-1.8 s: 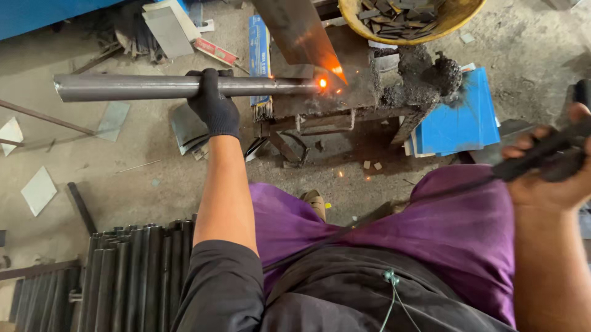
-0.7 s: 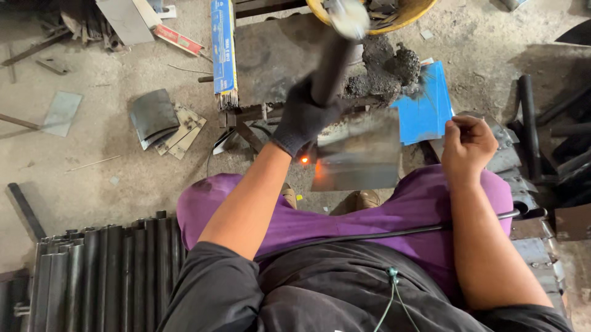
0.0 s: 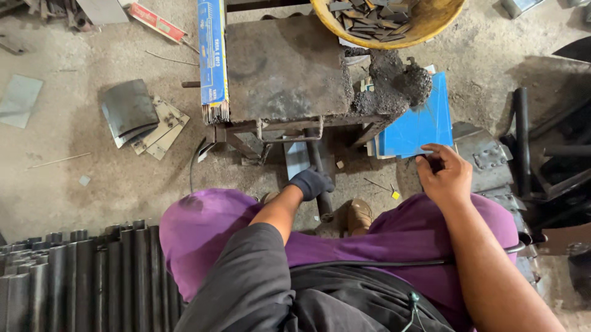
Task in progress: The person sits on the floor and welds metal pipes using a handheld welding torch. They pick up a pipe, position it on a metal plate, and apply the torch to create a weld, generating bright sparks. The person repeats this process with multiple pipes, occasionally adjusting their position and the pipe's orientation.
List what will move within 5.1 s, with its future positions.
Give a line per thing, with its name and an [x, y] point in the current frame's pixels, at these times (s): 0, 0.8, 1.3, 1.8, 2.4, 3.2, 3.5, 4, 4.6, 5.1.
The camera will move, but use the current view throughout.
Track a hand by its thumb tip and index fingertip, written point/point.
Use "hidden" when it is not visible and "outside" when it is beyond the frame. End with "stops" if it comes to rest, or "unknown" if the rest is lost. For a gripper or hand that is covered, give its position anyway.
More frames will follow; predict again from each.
steel pipe with welded plate blade: [316, 166] [324, 162] [320, 167] [321, 162] [316, 149] [320, 165] [321, 159] [324, 162] [332, 171] [314, 172]
left hand: [323, 189]/[326, 193] [340, 209]/[329, 196] [343, 212]/[321, 201] [341, 196]/[330, 198] [333, 168]/[330, 170] [331, 189]/[330, 193] [341, 187]/[338, 190] [344, 185]/[316, 176] [332, 176]/[322, 152] [321, 221]/[333, 206]
right hand: [421, 158]/[426, 147] [410, 158]/[417, 140] [410, 173]/[413, 158] [405, 162]/[407, 146] [407, 158]/[410, 142] [410, 156]/[416, 141] [404, 156]/[409, 140] [404, 159]/[408, 144] [406, 164]/[411, 151] [407, 164]/[412, 150]

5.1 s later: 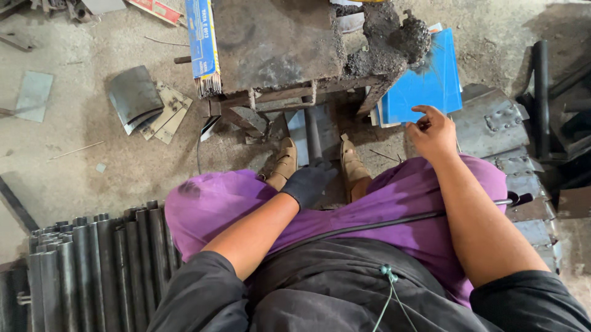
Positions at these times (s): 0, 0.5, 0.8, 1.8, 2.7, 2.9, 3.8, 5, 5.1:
steel pipe with welded plate blade: [313, 140] [318, 138] [319, 136] [318, 137] [321, 138] [321, 137] [319, 141] [324, 127] [323, 124]
left hand: [323, 189]/[334, 173] [328, 182]/[335, 175] [329, 182]/[337, 173] [330, 187]/[332, 145] [338, 203]/[356, 182] [337, 204]/[356, 184] [312, 166]/[295, 117] [335, 156]/[340, 152] [334, 145]/[338, 141]
right hand: [409, 124]/[414, 109] [411, 128]/[416, 113] [412, 128]/[416, 114] [417, 125]/[422, 112] [417, 123]/[423, 108] [418, 122]/[424, 108] [418, 126]/[424, 111] [433, 127]/[440, 108] [431, 129]/[438, 109]

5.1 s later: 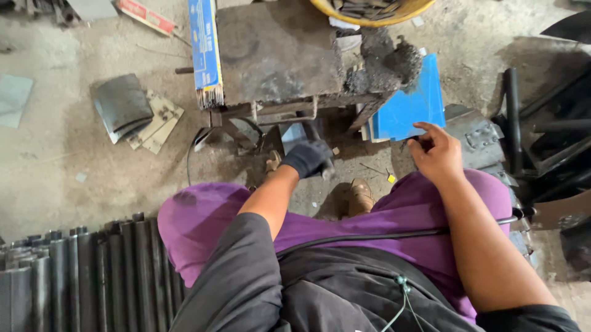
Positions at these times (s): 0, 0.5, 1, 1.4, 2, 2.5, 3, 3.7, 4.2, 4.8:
steel pipe with welded plate blade: [311, 138] [303, 136] [317, 93] [302, 75] [310, 59] [305, 73] stops
left hand: [322, 157]/[325, 154] [327, 91]/[302, 84] [337, 18]/[304, 3] [309, 74]/[342, 30] [295, 110]/[280, 33] [241, 97]/[237, 94] [253, 89]/[246, 83] [259, 94]/[252, 88] [268, 96]/[265, 92] [314, 139]/[317, 137]
right hand: [412, 141]/[417, 124] [450, 129]/[456, 122] [462, 124]/[468, 117] [444, 129]/[449, 124] [428, 132]/[429, 123] [409, 25]/[410, 13] [412, 14]/[408, 6] [405, 12]/[399, 1] [402, 12]/[401, 7] [381, 151]/[389, 131]

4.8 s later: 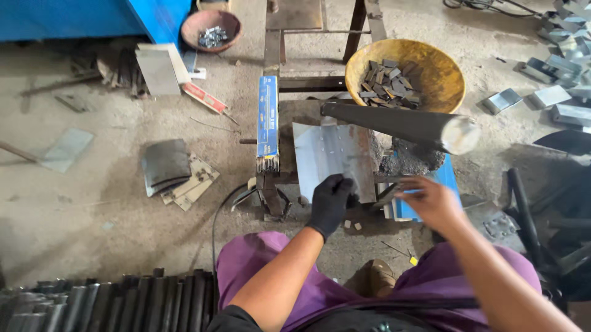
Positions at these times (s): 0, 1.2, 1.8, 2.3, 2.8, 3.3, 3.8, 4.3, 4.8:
black welding electrode holder with cable: hidden outside [459, 175] [445, 180] [435, 184] [432, 184] [437, 184] stops
small flat metal piece: hidden [352, 171] hidden hidden [322, 128] [323, 128] [330, 127] [336, 127] [341, 126]
left hand: [350, 183]/[352, 182] [337, 178]/[336, 179] [318, 139]/[309, 141] [319, 142]/[314, 142] [325, 135]/[319, 134] [324, 136]/[320, 134] [318, 148]/[314, 145] [313, 147]/[306, 146] [321, 138]/[309, 133]
right hand: [406, 198]/[412, 182] [588, 158]/[557, 154] [431, 166]/[436, 168] [428, 170]/[431, 170] [422, 173]/[427, 173] [417, 175]/[424, 173] [409, 177]/[417, 175] [401, 181]/[413, 176] [409, 181]/[412, 184]

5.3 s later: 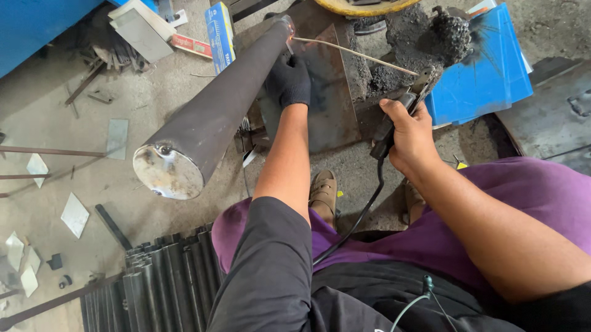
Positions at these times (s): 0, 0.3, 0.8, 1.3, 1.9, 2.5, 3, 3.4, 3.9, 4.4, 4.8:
steel pipe with welded plate blade: [235, 89] [235, 89] [235, 89] [235, 89] [235, 89] [246, 76] [268, 66] [268, 62] [215, 103] [156, 162] [209, 115]
black welding electrode holder with cable: [403, 113] [401, 114] [400, 112] [400, 113] [421, 98] [423, 89] [415, 97] [416, 96] [420, 84] [395, 85] [370, 85]
small flat metal piece: [290, 48] [290, 50] hidden hidden [287, 49] [270, 52] stops
left hand: [295, 56]/[291, 58] [295, 58]/[291, 60] [294, 57]/[290, 56] [294, 58]/[291, 57] [284, 57]/[266, 48] [285, 56]/[249, 42] [286, 51]/[251, 57] [289, 49]/[255, 57] [283, 59]/[233, 22] [244, 79]/[235, 58] [250, 84]/[223, 63]
right hand: [387, 102]/[395, 100] [385, 103]/[395, 101] [383, 103]/[394, 104] [383, 107]/[394, 107] [422, 77]/[424, 81] [427, 64]/[426, 70] [426, 65]/[420, 71] [424, 65]/[421, 72] [405, 73]/[418, 63] [366, 102]/[407, 52] [346, 118]/[376, 69]

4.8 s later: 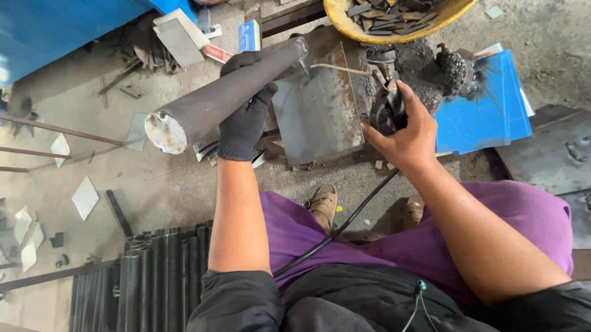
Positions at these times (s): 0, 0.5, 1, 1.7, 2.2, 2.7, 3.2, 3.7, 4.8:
steel pipe with welded plate blade: [245, 85] [244, 83] [247, 81] [254, 77] [254, 80] [252, 81] [247, 85] [247, 86] [236, 92]
left hand: [277, 85]/[254, 63] [279, 87]/[264, 64] [281, 84]/[261, 60] [281, 84]/[259, 59] [280, 89]/[263, 61] [280, 87]/[267, 62] [283, 82]/[269, 61] [285, 76]/[273, 61] [282, 76]/[271, 60]

